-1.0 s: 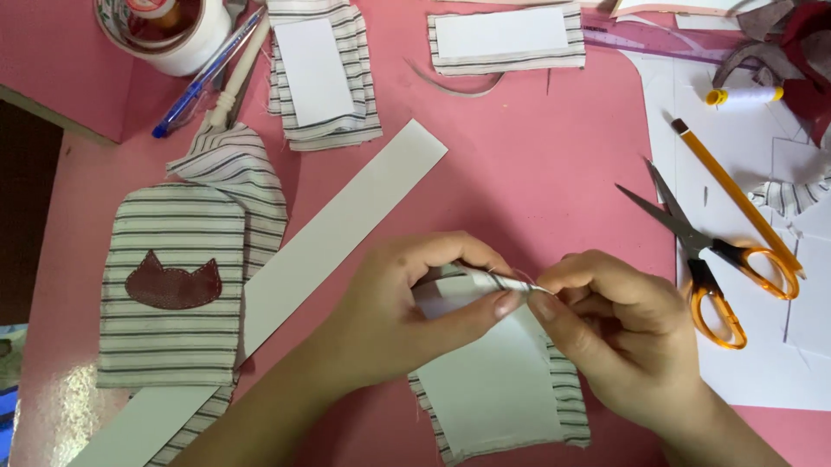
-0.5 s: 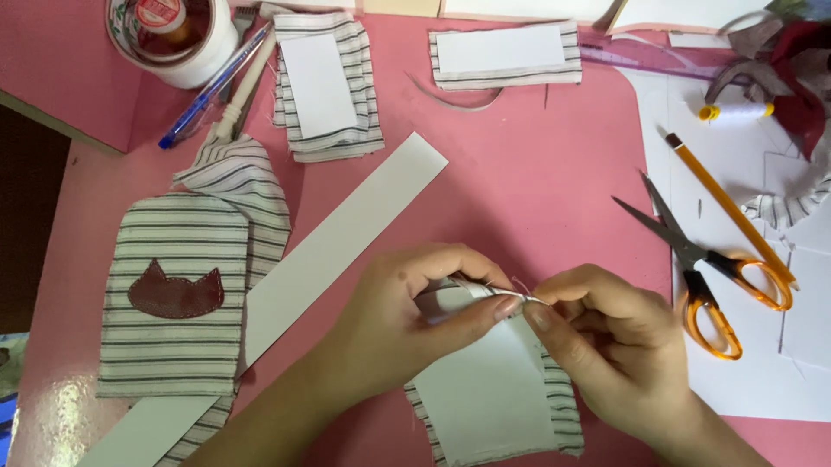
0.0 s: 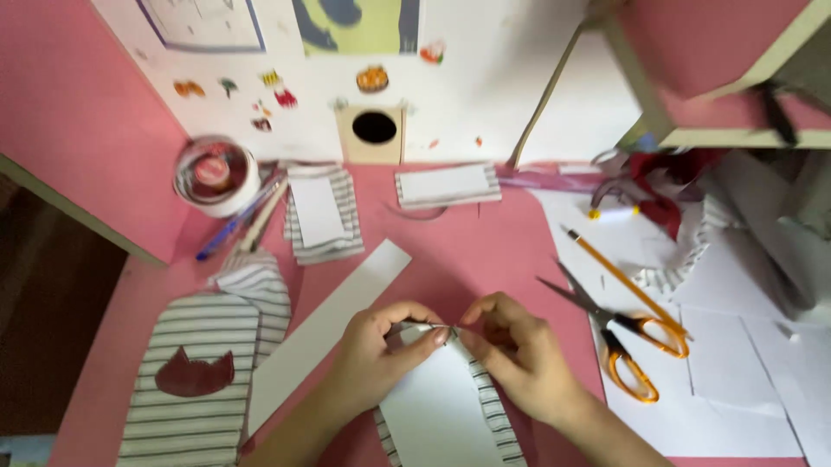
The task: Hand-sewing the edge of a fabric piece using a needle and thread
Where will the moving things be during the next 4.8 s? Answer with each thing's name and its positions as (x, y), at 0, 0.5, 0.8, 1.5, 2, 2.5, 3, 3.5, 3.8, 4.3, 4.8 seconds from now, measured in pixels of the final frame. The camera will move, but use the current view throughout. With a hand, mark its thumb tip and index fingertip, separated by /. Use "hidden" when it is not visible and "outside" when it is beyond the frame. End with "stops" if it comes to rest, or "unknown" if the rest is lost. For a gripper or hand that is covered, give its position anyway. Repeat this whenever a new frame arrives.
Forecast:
striped fabric piece with white backing: (444, 405) (455, 419) (454, 420) (443, 400) (433, 378) (441, 396) (441, 382) stops
sewing needle with thread: (454, 327) (470, 327) (467, 336) (471, 346) (459, 336) (471, 353) (466, 336) (478, 353) (479, 358) stops
left hand: (446, 331)/(448, 334) (456, 345)/(455, 335) (454, 340)/(456, 340) (452, 342)/(452, 339) (450, 340)/(449, 338) (452, 345)/(450, 341) (456, 350)/(454, 345) stops
right hand: (466, 335)/(465, 326) (487, 316)/(478, 304) (494, 326)/(470, 302) (474, 360)/(477, 354) (491, 360)/(485, 333) (477, 365)/(481, 359) (507, 332)/(486, 310) (500, 328)/(484, 335) (505, 332)/(490, 339) (498, 335)/(484, 340) (493, 339)/(480, 345)

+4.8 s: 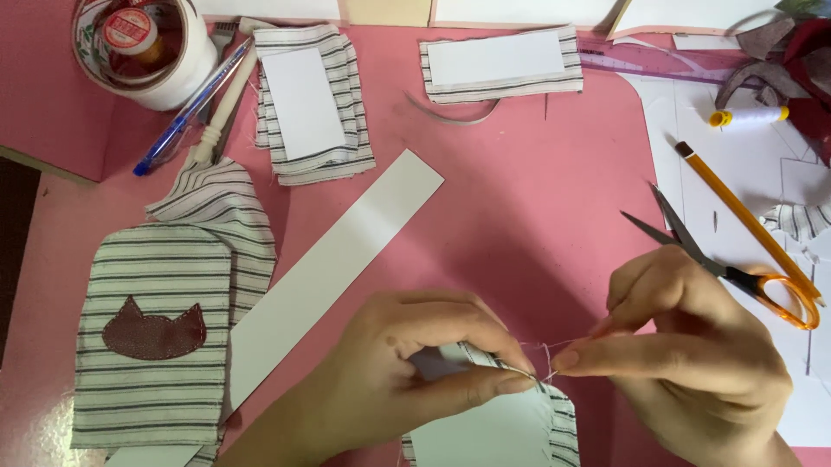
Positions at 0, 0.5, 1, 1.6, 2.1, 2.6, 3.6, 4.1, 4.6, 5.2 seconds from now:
striped fabric piece with white backing: (491, 433) (478, 447) (457, 422) (457, 402) (462, 404) (463, 410) (459, 439) (468, 430) (476, 431) (466, 423)
sewing needle with thread: (551, 375) (538, 373) (510, 323) (496, 308) (496, 305) (492, 295) (498, 300) (536, 297) (586, 260) (629, 356)
left hand: (526, 384)/(527, 371) (527, 388)/(528, 380) (495, 327)/(497, 336) (490, 316)/(488, 324) (489, 314)/(489, 323) (484, 308)/(480, 311) (486, 333)/(478, 331) (471, 304)/(466, 295) (480, 310)/(473, 306) (465, 299)/(463, 301)
right hand: (586, 342)/(563, 350) (549, 333)/(547, 374) (525, 314)/(515, 322) (527, 304)/(502, 309) (525, 306)/(503, 307) (514, 306)/(501, 299) (522, 316)/(500, 311) (561, 282)/(529, 277) (589, 266)/(577, 256) outside

